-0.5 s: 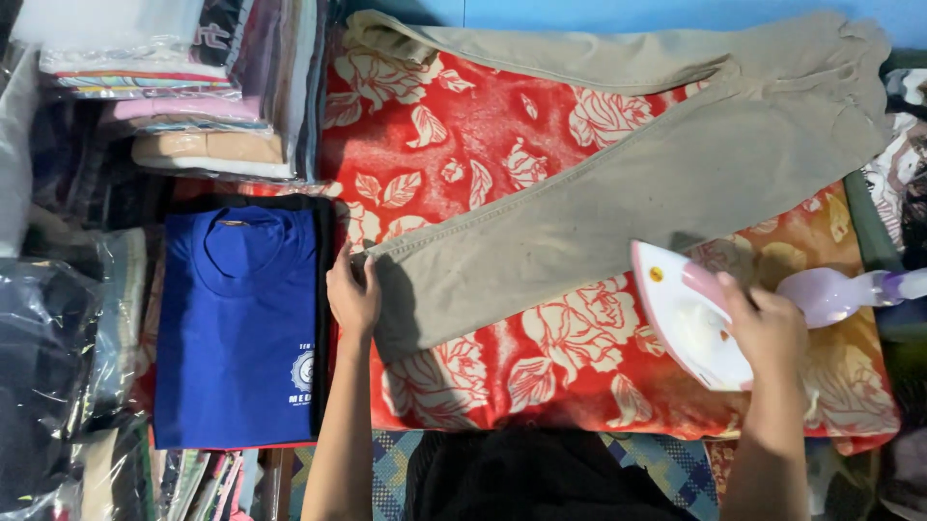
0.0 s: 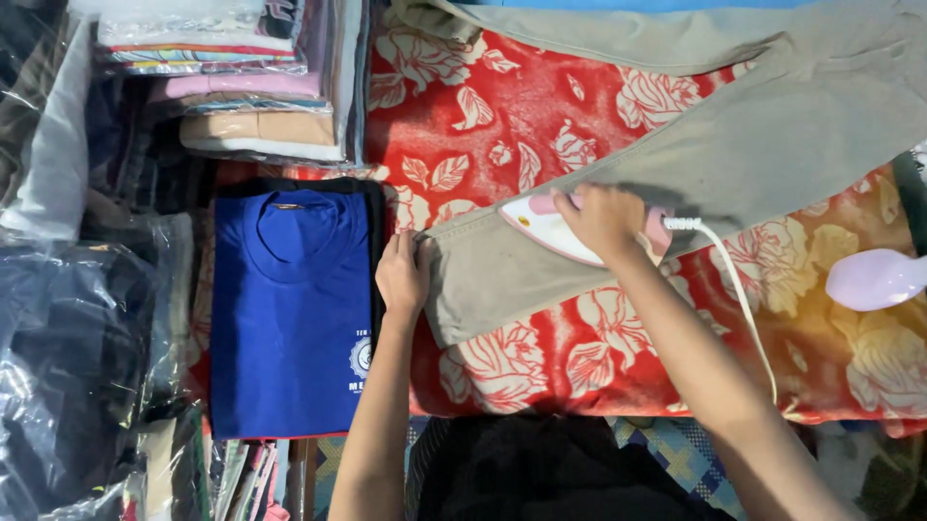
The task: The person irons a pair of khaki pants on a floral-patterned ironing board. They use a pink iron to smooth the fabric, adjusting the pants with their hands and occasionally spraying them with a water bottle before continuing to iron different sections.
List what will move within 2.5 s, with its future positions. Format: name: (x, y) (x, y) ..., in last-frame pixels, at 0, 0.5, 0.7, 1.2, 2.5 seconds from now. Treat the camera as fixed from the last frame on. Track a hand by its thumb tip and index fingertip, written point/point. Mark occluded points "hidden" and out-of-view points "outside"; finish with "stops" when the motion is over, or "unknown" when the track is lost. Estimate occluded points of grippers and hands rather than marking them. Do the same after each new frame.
pink and white iron: (587, 229) (580, 242) (574, 220) (528, 220) (627, 239)
right hand: (553, 197)/(586, 207) (547, 245)/(572, 241) (544, 196)/(574, 204) (487, 225)/(516, 215) (592, 245)/(624, 237)

